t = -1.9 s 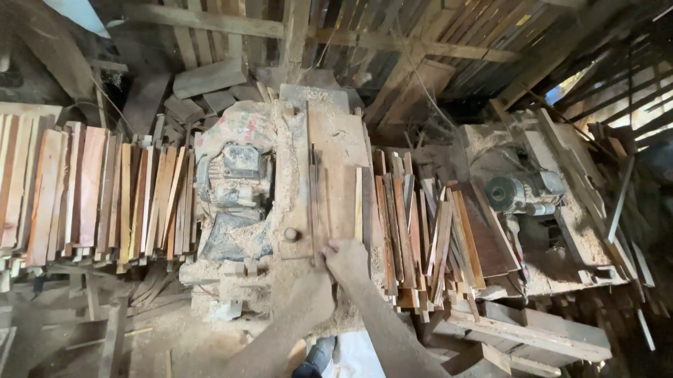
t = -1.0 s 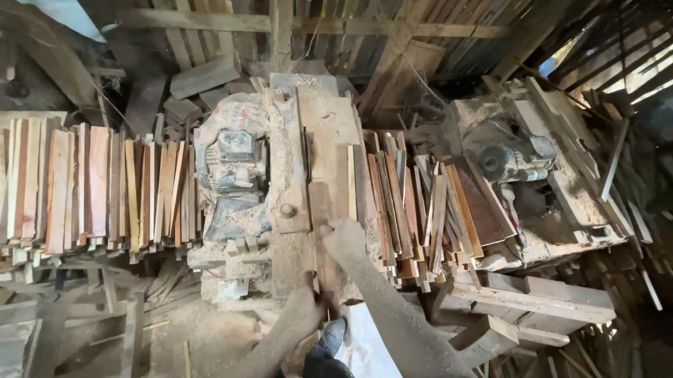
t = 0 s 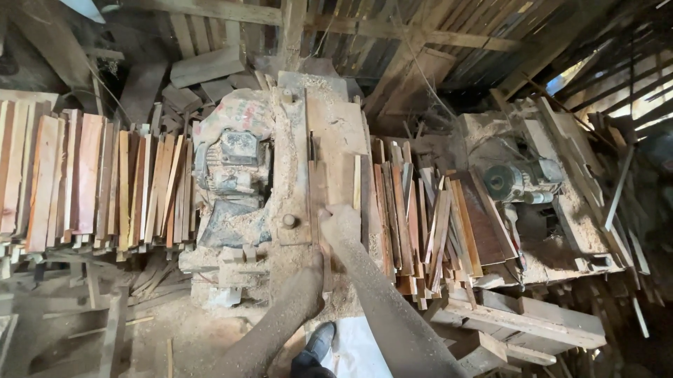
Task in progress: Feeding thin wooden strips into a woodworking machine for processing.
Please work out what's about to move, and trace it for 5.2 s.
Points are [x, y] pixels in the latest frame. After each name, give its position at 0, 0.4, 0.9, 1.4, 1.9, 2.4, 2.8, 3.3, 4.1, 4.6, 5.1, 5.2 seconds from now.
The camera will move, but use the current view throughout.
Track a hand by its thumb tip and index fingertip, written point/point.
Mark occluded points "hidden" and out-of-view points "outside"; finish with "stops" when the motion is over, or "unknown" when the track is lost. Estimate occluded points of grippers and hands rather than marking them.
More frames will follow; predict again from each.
brown wooden slat: [319, 215] [317, 192] [316, 182] [320, 198] [324, 244] [344, 239] [361, 207] stops
pale wooden strip: hidden hidden hidden hidden hidden [330, 227] [335, 220] [335, 220] [321, 233] [346, 210] [350, 227] [334, 239]
dark wooden offcut: [365, 195] [365, 195] [365, 195] [365, 195] [365, 195] [365, 195] [369, 204] [387, 192] hidden hidden hidden hidden
left hand: [307, 297]/[318, 246] [317, 264]/[317, 225] [312, 249]/[312, 218] [317, 275]/[317, 261] [320, 308]/[316, 308] [323, 288]/[326, 285] [349, 286]/[330, 255] [319, 267]/[313, 259] [315, 288]/[314, 281] [378, 271]/[372, 266] [355, 255]/[350, 256] [338, 262]/[333, 261]
right hand: [319, 216]/[322, 212] [315, 219]/[322, 215] [317, 203]/[322, 200] [321, 233]/[327, 235] [327, 293]/[335, 312] [350, 264]/[349, 273] [358, 252]/[374, 236] [382, 238]/[381, 239] [335, 270]/[333, 273] [395, 252]/[395, 252] [362, 271]/[350, 286] [348, 273]/[343, 289]

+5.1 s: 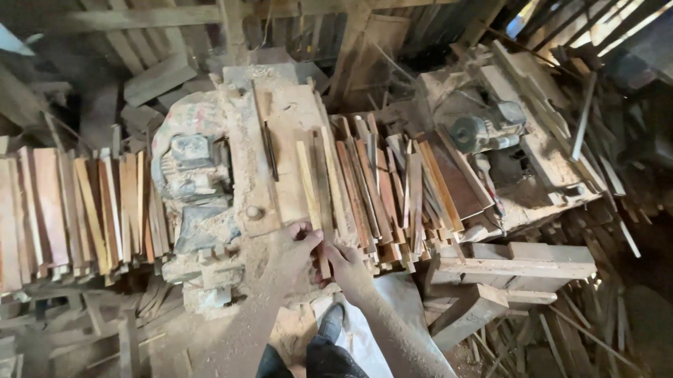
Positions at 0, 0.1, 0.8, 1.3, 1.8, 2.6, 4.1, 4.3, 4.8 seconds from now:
pale wooden strip: [311, 205] [300, 221] [295, 234] [285, 225] [280, 195] [276, 172] [303, 173] stops
pale wooden strip: hidden hidden hidden hidden hidden hidden [284, 227] [279, 219] [276, 197]
left hand: [319, 231]/[315, 233] [306, 241]/[302, 242] [307, 276]/[298, 271] [299, 313]/[286, 257] [281, 291]/[285, 238] [289, 234]/[282, 209] [311, 307]/[286, 267] [293, 320]/[288, 260] [287, 283]/[285, 234]
right hand: [327, 244]/[320, 262] [318, 250]/[317, 267] [283, 236]/[288, 233] [278, 219]/[278, 228] [279, 201]/[280, 209] [280, 197]/[283, 194] [282, 232]/[281, 229] [281, 221]/[278, 229] [287, 220]/[287, 234]

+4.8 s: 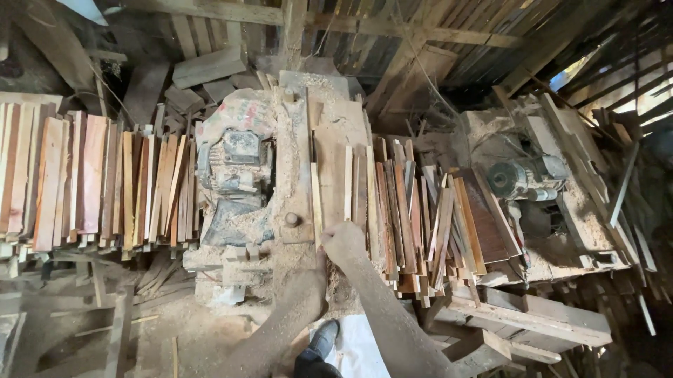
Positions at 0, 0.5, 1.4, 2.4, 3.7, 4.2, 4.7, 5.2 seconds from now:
pale wooden strip: [317, 210] [314, 191] [319, 237] [357, 207] hidden hidden hidden hidden
bunch of cut wooden strips: hidden hidden hidden hidden [337, 185] [149, 186] [143, 173] [143, 171]
left hand: [313, 298]/[319, 248] [316, 259]/[322, 236] [315, 301]/[318, 292] [352, 255]/[339, 239] [327, 242]/[326, 244] [159, 227]/[158, 232] [145, 215]/[139, 209] [145, 215]/[140, 210]
right hand: [322, 234]/[320, 248] [318, 223]/[318, 226] [326, 278]/[334, 293] [376, 251]/[374, 248] [332, 260]/[333, 264] [161, 254]/[169, 247] [141, 227]/[137, 218] [155, 215]/[164, 212]

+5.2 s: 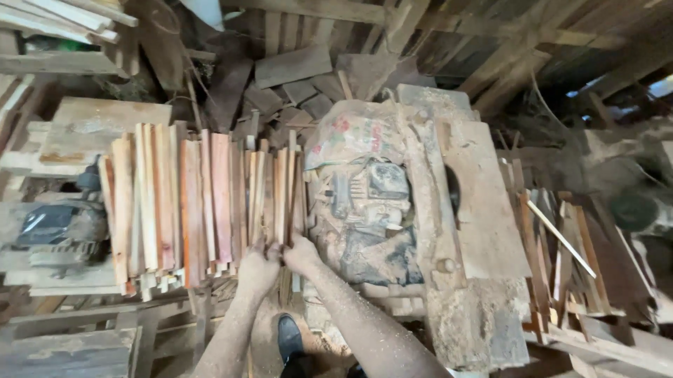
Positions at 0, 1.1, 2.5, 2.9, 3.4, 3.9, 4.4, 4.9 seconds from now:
thin pale offcut stick: [560, 238] [544, 229] hidden hidden hidden hidden hidden hidden
bunch of cut wooden strips: [271, 197] hidden [278, 214] stops
wide reddish-brown board: [610, 257] [610, 257] [600, 248] [540, 292] [495, 300] [489, 289] [485, 270] [483, 251]
left hand: [277, 245]/[265, 236] [619, 307]/[594, 290] [623, 286]/[593, 269] [565, 338]/[550, 319] [507, 362]/[488, 343] outside/[485, 329] [464, 356]/[474, 307] [474, 326]/[473, 283]
right hand: [284, 244]/[286, 238] [563, 256]/[579, 250] [626, 277]/[612, 277] [555, 283]/[541, 272] [512, 296]/[505, 287] [502, 285]/[503, 273] [506, 268]/[500, 270] [496, 263]/[498, 259]

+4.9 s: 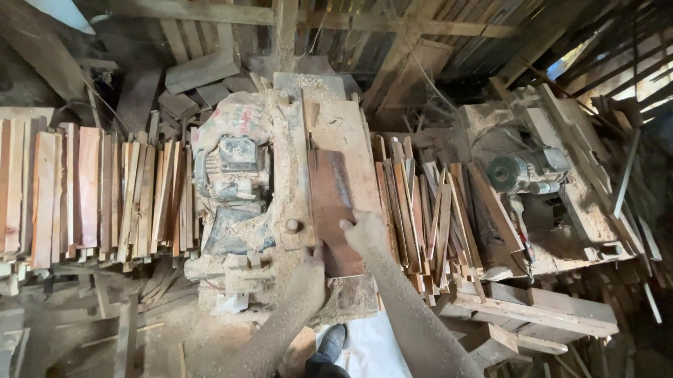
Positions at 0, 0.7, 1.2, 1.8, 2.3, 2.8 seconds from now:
wide reddish-brown board: [335, 213] [332, 181] [337, 229] [363, 222] [342, 265] [339, 251]
left hand: [321, 283]/[321, 242] [316, 242]/[314, 209] [327, 295]/[319, 272] [325, 266]/[323, 264] [342, 321]/[325, 296] [322, 316]/[324, 278]
right hand: [340, 221]/[349, 219] [335, 190]/[343, 187] [344, 241]/[347, 245] [371, 243]/[373, 224] [344, 246]/[360, 238] [341, 232]/[354, 223]

